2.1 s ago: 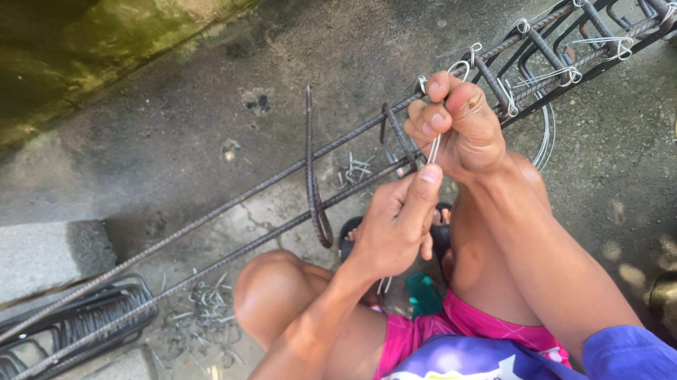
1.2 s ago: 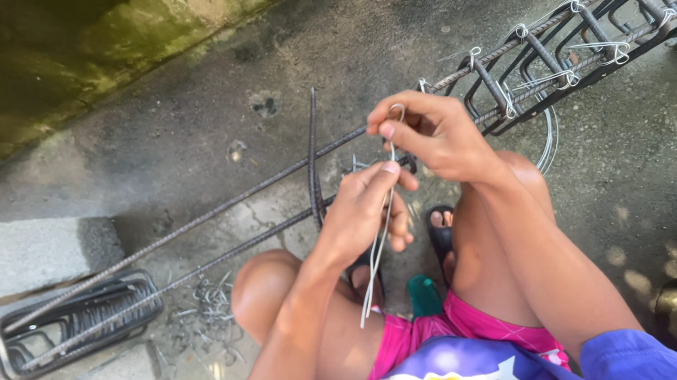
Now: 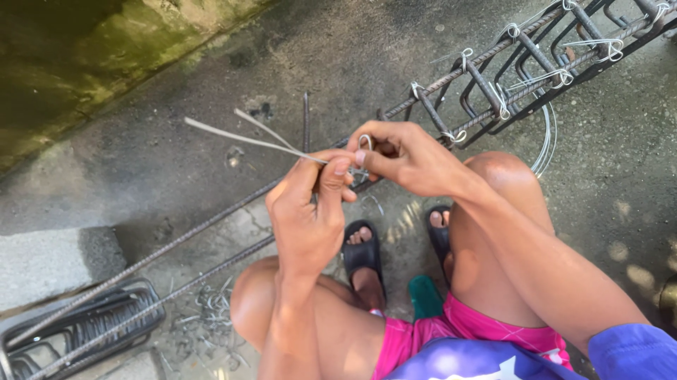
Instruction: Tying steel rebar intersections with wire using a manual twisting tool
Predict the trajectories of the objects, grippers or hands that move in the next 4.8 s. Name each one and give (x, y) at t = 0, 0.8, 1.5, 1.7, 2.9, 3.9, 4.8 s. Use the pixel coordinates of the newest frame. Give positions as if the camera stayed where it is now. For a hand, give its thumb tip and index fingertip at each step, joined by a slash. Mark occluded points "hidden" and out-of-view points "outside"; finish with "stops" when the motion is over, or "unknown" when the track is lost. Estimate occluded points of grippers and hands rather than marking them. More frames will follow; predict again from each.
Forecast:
folded silver tie wire: (301, 155) (449, 50) (537, 63) (525, 71) (488, 54) (479, 19) (494, 39)
bent rebar twisting tool: (307, 142) (308, 158) (307, 246) (307, 209) (360, 150) (308, 125) (322, 227)
left hand: (341, 159)/(354, 156) (316, 169)/(300, 170) (257, 257)/(267, 269) (279, 229)/(286, 241) (351, 178)/(341, 156) (306, 154)/(299, 135) (316, 261)/(317, 255)
right hand: (358, 158)/(353, 156) (437, 69)/(415, 80) (562, 23)/(518, 44) (556, 24)/(516, 44) (499, 28)/(465, 54) (487, 30)/(449, 31) (494, 44)/(483, 30)

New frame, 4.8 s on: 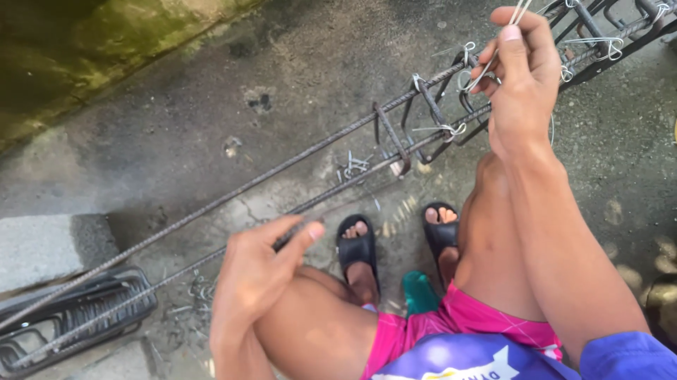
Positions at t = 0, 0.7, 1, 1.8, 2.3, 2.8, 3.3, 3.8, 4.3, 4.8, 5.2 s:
folded silver tie wire: (510, 26) (419, 111) (417, 110) (373, 182) (383, 190) (396, 193) (399, 200) (396, 190) (489, 113) (524, 135) (439, 212)
bent rebar twisting tool: (323, 211) (224, 122) (252, 128) (358, 123) (384, 119) (406, 133) (430, 156) (326, 160) (301, 159) (303, 164) (303, 167)
left hand: (316, 246)/(316, 240) (226, 174)/(242, 168) (250, 174)/(261, 169) (393, 193)/(376, 176) (391, 199)/(390, 193) (396, 214)/(396, 208) (405, 234)/(399, 216) (373, 238)/(310, 178) (322, 215)/(303, 181) (323, 206)/(296, 179) (330, 190)/(302, 165)
right hand: (510, 32)/(499, 17) (421, 145)/(409, 138) (412, 148)/(407, 142) (398, 178)/(388, 175) (402, 177)/(412, 126) (423, 162)/(418, 133) (418, 135)/(417, 134) (427, 124)/(428, 115) (516, 124)/(533, 123) (637, 90)/(639, 84) (470, 129)/(474, 127)

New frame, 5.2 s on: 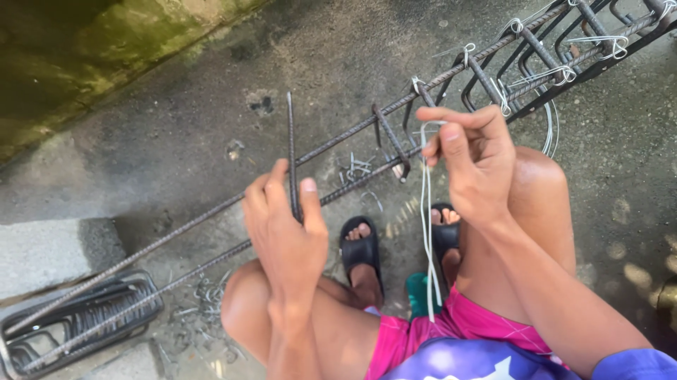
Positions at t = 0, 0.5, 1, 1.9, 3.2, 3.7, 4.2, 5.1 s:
folded silver tie wire: (425, 206) (400, 227) (386, 225) (420, 204) (402, 221) (372, 229) (385, 240) (356, 211)
bent rebar twisting tool: (292, 169) (287, 186) stops
left hand: (318, 190)/(290, 167) (391, 208)/(402, 203) (393, 213)/(402, 209) (417, 225)/(425, 216) (386, 210)/(391, 178) (388, 208)/(404, 198) (391, 213)/(417, 210) (378, 205)/(384, 204)
right hand: (449, 123)/(453, 120) (385, 167)/(384, 156) (380, 175)/(369, 166) (412, 145)/(415, 191) (393, 158)/(390, 143) (396, 151)/(391, 174) (402, 153)/(406, 186) (379, 190)/(369, 186)

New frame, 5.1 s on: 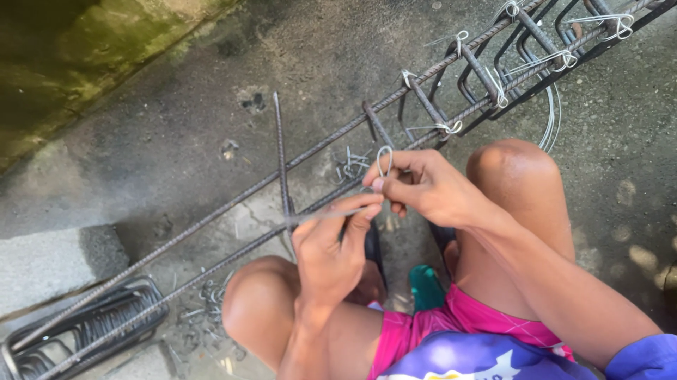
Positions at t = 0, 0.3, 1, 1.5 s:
folded silver tie wire: (354, 210) (339, 172) (369, 159) (378, 160)
left hand: (375, 204)/(381, 203) (370, 197)/(374, 201) (386, 202)/(371, 185) (376, 203)/(358, 187)
right hand: (378, 187)/(369, 182) (371, 207)/(374, 212) (375, 214)/(377, 226) (380, 180)/(371, 173)

